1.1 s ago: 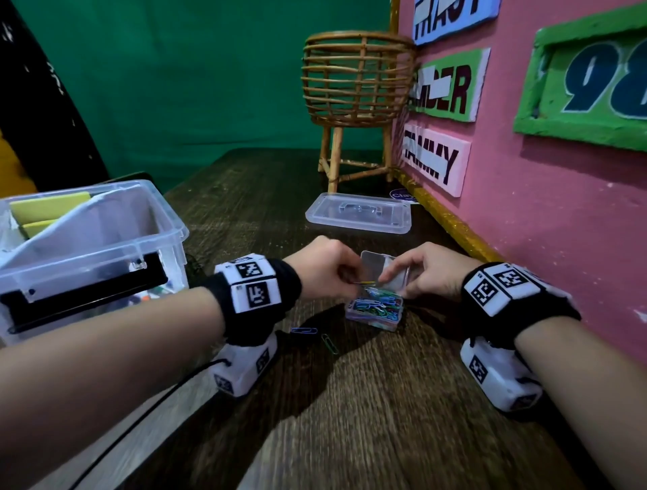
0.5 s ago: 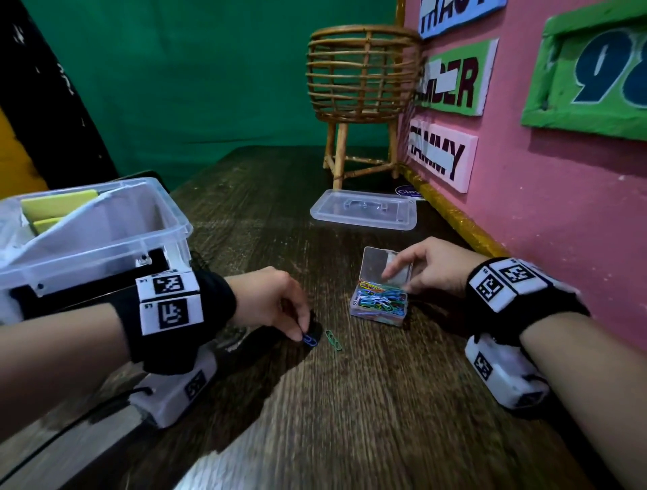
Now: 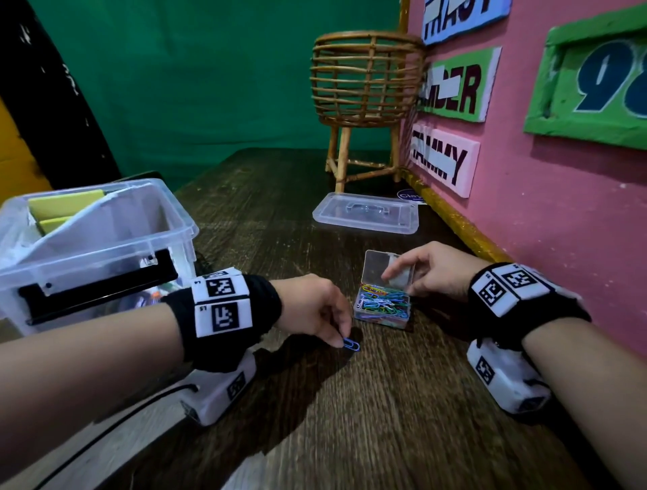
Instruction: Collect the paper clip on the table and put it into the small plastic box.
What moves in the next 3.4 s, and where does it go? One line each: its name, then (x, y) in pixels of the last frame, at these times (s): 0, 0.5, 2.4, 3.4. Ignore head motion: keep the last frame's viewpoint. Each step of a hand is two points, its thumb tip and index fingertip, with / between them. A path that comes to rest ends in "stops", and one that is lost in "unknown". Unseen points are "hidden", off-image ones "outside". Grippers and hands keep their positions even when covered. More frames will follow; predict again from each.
left hand: (343, 343)/(349, 335) (360, 312)/(360, 309) unknown

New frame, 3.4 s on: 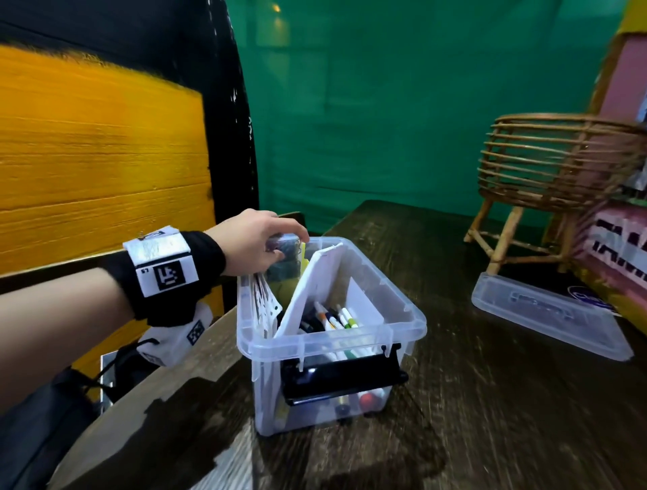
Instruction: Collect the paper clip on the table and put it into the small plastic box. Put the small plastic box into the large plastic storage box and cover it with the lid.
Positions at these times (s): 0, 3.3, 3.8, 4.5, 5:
clear storage box lid with black handle: (549, 313) hidden hidden (324, 286) (320, 290)

